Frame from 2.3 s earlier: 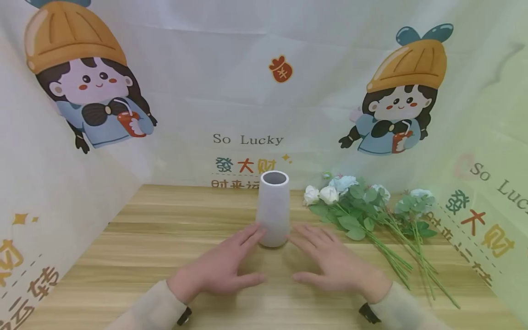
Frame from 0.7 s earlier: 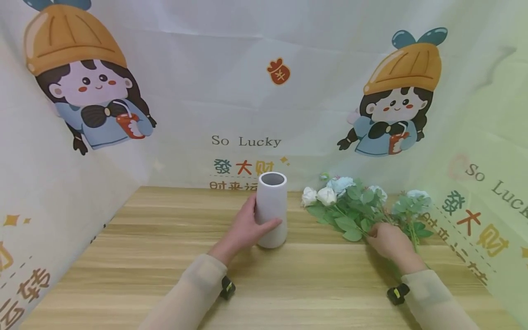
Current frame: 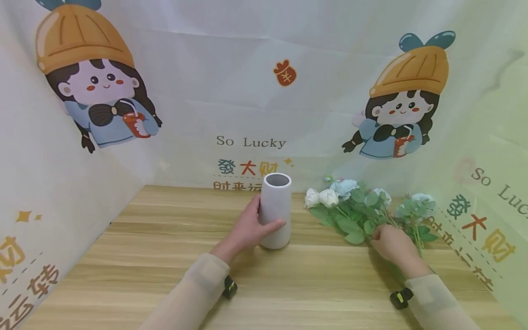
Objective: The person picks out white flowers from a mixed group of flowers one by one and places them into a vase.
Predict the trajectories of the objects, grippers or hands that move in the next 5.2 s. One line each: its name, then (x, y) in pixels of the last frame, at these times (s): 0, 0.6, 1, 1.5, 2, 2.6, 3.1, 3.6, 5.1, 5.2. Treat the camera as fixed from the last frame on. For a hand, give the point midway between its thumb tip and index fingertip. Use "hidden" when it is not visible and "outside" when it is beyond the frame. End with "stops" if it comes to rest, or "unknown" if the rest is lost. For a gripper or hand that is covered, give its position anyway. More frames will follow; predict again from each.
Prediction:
white rose with leafy stem: (348, 215) (347, 214) (344, 209) (337, 196) (325, 173) (316, 154) (331, 142) (313, 140) (258, 161) (259, 161)
right hand: (360, 234) (356, 232) (354, 226) (347, 211) (330, 196) (315, 177) (306, 160) (286, 167) (276, 177) (273, 179)

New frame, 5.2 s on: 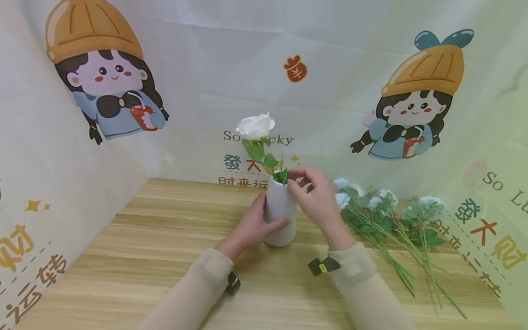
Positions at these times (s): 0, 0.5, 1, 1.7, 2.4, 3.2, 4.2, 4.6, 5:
white rose with leafy stem: (333, 217) (333, 217) (333, 217) (333, 217) (333, 217) (337, 219) (336, 188) (337, 179) (333, 170)
right hand: (280, 177) (278, 180) (295, 179) (331, 199) (347, 226) (345, 229) (334, 205) (332, 198) (328, 191)

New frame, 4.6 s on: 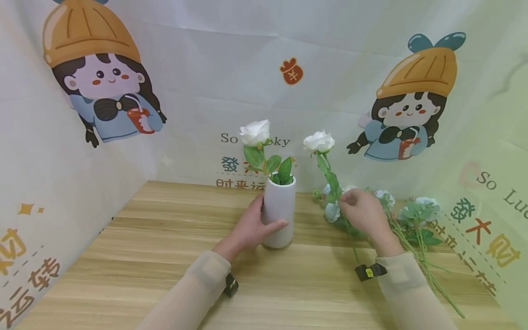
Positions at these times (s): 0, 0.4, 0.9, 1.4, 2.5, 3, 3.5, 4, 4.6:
white rose with leafy stem: (331, 179) (330, 172) (327, 157) (323, 139) (331, 134) (317, 138) (321, 134) (294, 148) (292, 152)
right hand: (329, 199) (325, 192) (319, 178) (311, 165) (299, 152) (289, 161) (292, 159) (279, 175) (281, 177)

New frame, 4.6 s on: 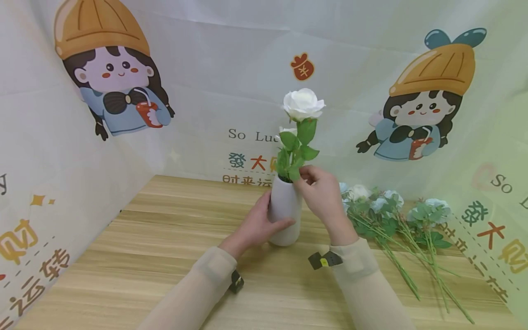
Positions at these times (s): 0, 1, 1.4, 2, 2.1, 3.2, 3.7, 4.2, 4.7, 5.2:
white rose with leafy stem: (300, 149) (299, 157) (308, 157) stops
pale blue flower with leafy stem: (361, 217) (361, 217) (361, 217) (361, 217) (361, 217) (362, 214) (365, 209) (370, 187) (359, 183) (333, 209)
right hand: (288, 175) (292, 174) (296, 169) (322, 174) (327, 178) (371, 220) (375, 223) (375, 205) (360, 202) (335, 219)

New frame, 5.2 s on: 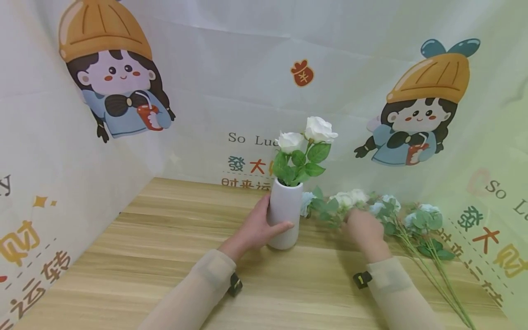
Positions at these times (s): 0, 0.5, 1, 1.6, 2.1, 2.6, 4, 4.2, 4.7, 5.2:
pale blue flower with leafy stem: (332, 213) (319, 227) (315, 234) stops
white rose with leafy stem: (348, 206) (348, 206) (348, 206) (355, 216) (356, 208) (361, 189) (359, 134) (358, 128) (360, 128) (323, 139)
right hand: (333, 222) (321, 225) (358, 228) (361, 229) (363, 221) (355, 203) (348, 156) (343, 153) (331, 153) (304, 163)

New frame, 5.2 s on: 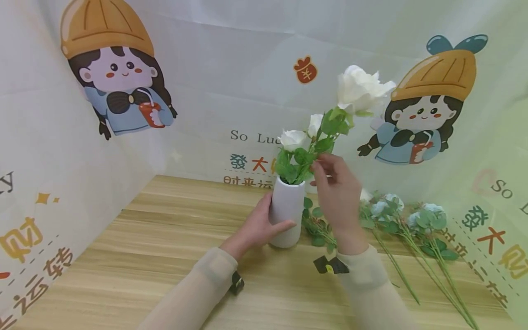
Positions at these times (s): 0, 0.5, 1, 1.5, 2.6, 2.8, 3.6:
white rose with leafy stem: (328, 137) (307, 146) (281, 156) (279, 161) (283, 155) (285, 159) (279, 161)
right hand: (307, 162) (289, 173) (284, 177) (278, 181) (275, 182) stops

